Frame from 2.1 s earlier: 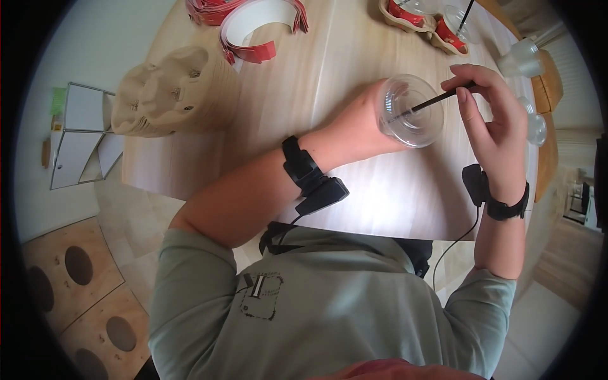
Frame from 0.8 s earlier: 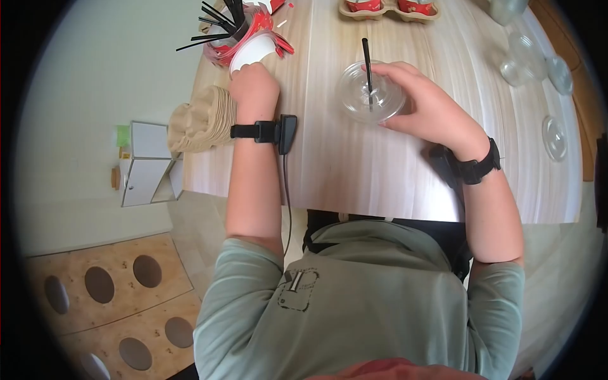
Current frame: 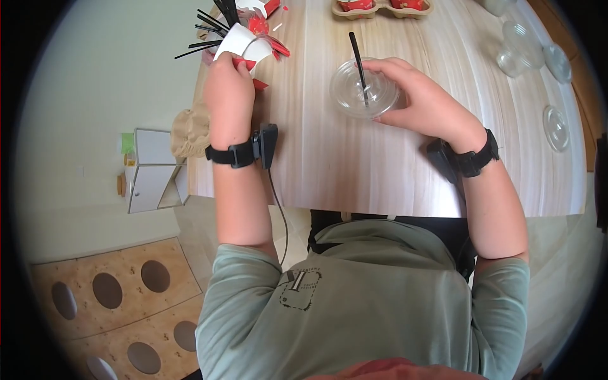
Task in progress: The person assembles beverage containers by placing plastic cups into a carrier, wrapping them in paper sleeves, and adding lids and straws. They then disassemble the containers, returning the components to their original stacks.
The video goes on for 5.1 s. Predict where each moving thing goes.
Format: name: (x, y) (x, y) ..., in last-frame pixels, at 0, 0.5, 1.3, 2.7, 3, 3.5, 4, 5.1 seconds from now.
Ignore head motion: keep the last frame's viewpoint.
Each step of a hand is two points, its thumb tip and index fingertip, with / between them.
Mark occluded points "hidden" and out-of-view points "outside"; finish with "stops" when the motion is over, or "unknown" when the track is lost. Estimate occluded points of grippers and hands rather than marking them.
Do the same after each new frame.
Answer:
clear plastic cup: (364, 92) (414, 50) (392, 57) (378, 74) (379, 64) (376, 65) (377, 65) (370, 67)
clear plastic lid: (366, 87) (423, 35) (393, 48) (378, 65) (377, 53) (372, 50) (373, 50) (365, 53)
black straw: (359, 66) (407, 35) (394, 42) (381, 56) (377, 55) (372, 55) (374, 55) (369, 59)
red and white paper sleeve: (239, 42) (314, 31) (362, 77) (376, 96) (380, 85) (378, 81) (379, 81) (374, 84)
left hand: (242, 62)/(238, 66) (299, 79)/(293, 74) (360, 108)/(350, 63) (371, 99)/(365, 60) (367, 91)/(366, 68) (366, 87)/(364, 64) (369, 88)/(360, 63) (370, 90)/(360, 66)
right hand: (383, 115)/(362, 66) (411, 76)/(405, 18) (404, 76)/(398, 26) (380, 97)/(378, 63) (384, 86)/(388, 59) (379, 88)/(386, 69) (381, 87)/(388, 68) (374, 73)/(369, 54)

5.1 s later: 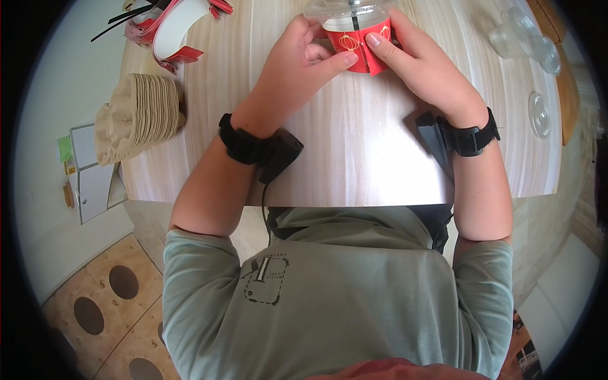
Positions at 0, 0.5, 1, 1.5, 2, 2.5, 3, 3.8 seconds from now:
clear plastic cup: (355, 25) (356, 24) (352, 27) (349, 26) (347, 38) (348, 37) (353, 31) (367, 38)
clear plastic lid: (351, 6) (351, 5) (347, 9) (348, 12) (346, 28) (348, 31) (353, 22) (370, 28)
black straw: (354, 14) (353, 14) (352, 17) (348, 19) (346, 18) (350, 11) (357, 6) (384, 1)
red and white paper sleeve: (361, 48) (361, 46) (358, 51) (352, 54) (347, 71) (347, 69) (353, 62) (359, 66)
left hand: (351, 55)/(334, 22) (351, 55)/(333, 18) (348, 59)/(339, 22) (356, 61)/(345, 24) (320, 32)/(338, 15) (324, 38)/(329, 13) (330, 42)/(335, 10) (334, 66)/(317, 6)
right hand: (369, 35)/(355, 8) (370, 47)/(363, 14) (366, 48)/(357, 11) (369, 46)/(358, 15) (363, 69)/(357, 22) (371, 66)/(363, 10) (374, 55)/(367, 14) (378, 71)/(368, 12)

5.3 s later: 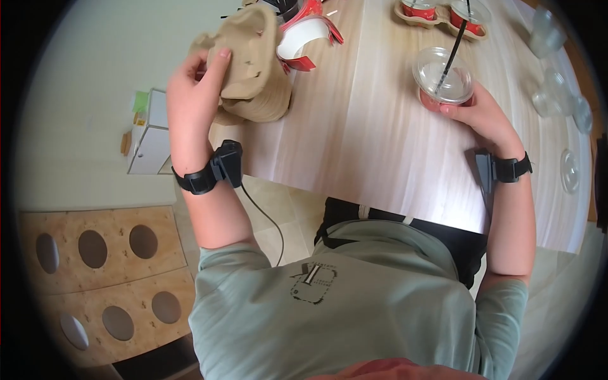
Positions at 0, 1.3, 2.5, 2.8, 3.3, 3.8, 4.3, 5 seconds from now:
clear plastic cup: (443, 85) (447, 60) (410, 66) (410, 68) (406, 67) (415, 46) (409, 30) (406, 22)
clear plastic lid: (444, 75) (451, 52) (411, 56) (410, 59) (407, 58) (416, 38) (410, 23) (405, 15)
black straw: (452, 57) (462, 44) (416, 37) (413, 37) (406, 38) (419, 21) (411, 4) (405, 10)
red and white paper sleeve: (438, 103) (431, 83) (407, 85) (409, 87) (406, 85) (415, 62) (409, 44) (406, 35)
brown pulp cup carrier: (239, 52) (454, 93) (454, 93) (454, 93) (449, 86) (453, 60) (441, 43) (439, 36)
left hand: (227, 51)/(223, 61) (418, 45)/(414, 28) (406, 59)/(405, 37) (406, 63)/(405, 43) (405, 97)/(380, 44) (413, 72)/(406, 50) (410, 54)/(397, 34) (392, 46)/(369, 32)
right hand: (442, 105)/(441, 72) (449, 87)/(453, 51) (442, 101)/(433, 55) (442, 104)/(431, 56) (467, 118)/(477, 53) (480, 89)/(489, 54) (474, 80)/(483, 49) (479, 71)/(490, 40)

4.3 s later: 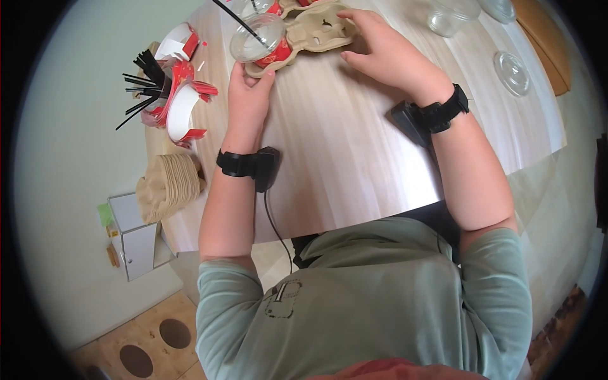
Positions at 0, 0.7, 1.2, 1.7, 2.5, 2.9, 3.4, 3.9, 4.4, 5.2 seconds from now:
clear plastic cup: (449, 12) (449, 12) (447, 7) (445, 4) outside outside (304, 96) (311, 89) (297, 95) (299, 96)
left hand: (274, 68)/(256, 53) (255, 71)/(235, 67) (244, 76)/(259, 79) (249, 72)/(263, 78) (250, 72)/(266, 78) (250, 72)/(265, 74) (324, 123)/(300, 59) (325, 122)/(303, 64) (317, 133)/(261, 51) (320, 135)/(263, 48)
right hand: (347, 53)/(342, 12) (345, 41)/outside outside (432, 6)/outside outside unknown

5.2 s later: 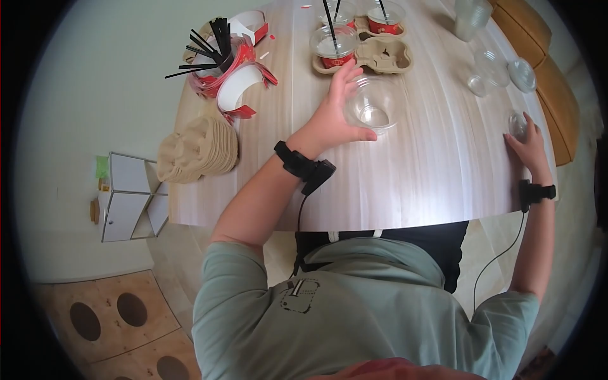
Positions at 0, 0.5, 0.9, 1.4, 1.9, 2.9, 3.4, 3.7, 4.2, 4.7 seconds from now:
clear plastic cup: (373, 105) (372, 105) (373, 106) (371, 108) (370, 108) (368, 105) (372, 111) (367, 116) (371, 110) (374, 106)
clear plastic lid: (518, 126) (522, 124) (462, 106) (374, 104) (361, 103) (355, 103) (376, 109) (375, 108) (374, 107) (377, 103)
left hand: (378, 142)/(351, 59) (374, 134)/(364, 78) (375, 134)/(372, 85) stops
right hand: (513, 135)/(525, 111) (519, 129)/(531, 106) (462, 128)/(465, 81) (382, 131)/(369, 83) (362, 124)/(345, 79) (348, 118)/(343, 72) (216, 79)/(221, 67) (212, 80)/(206, 68) (203, 66)/(194, 58) outside

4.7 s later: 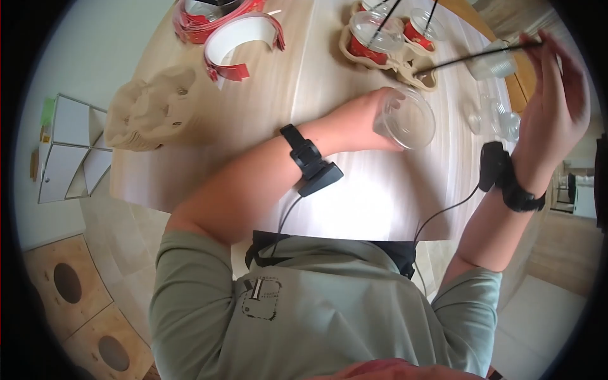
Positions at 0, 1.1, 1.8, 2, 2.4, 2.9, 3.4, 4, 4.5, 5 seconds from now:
clear plastic cup: (402, 119) (400, 117) (411, 121) (414, 124) (415, 126) (415, 123) (416, 122) (465, 118) (429, 123) (404, 124)
clear plastic lid: (409, 119) (405, 118) (416, 119) (418, 121) (419, 122) (419, 121) (419, 120) (475, 111) (432, 117) (406, 119)
black straw: (478, 55) (412, 95) (414, 101) (413, 102) (414, 103) (415, 102) (416, 100) (475, 111) (436, 101) (401, 96)
red and white paper sleeve: (236, 33) (236, 33) (236, 33) (236, 33) (236, 32) (248, 27) (315, 7) (397, 103) (378, 119) (368, 127)
left hand: (401, 149)/(402, 98) (398, 148)/(400, 96) (368, 117)/(384, 84) (308, 70)/(319, 54) (241, 76)/(237, 72) (242, 45)/(237, 45) (303, 55)/(294, 49) (366, 146)/(371, 141) (372, 147)/(384, 93) (384, 148)/(385, 93)
right hand: (545, 43)/(543, 26) (424, 135)/(452, 77) (410, 151)/(425, 92) (412, 153)/(426, 93) (412, 151)/(428, 96) (413, 149)/(427, 96) (415, 148)/(429, 94) (464, 143)/(484, 89) (430, 143)/(445, 92) (415, 148)/(427, 90)

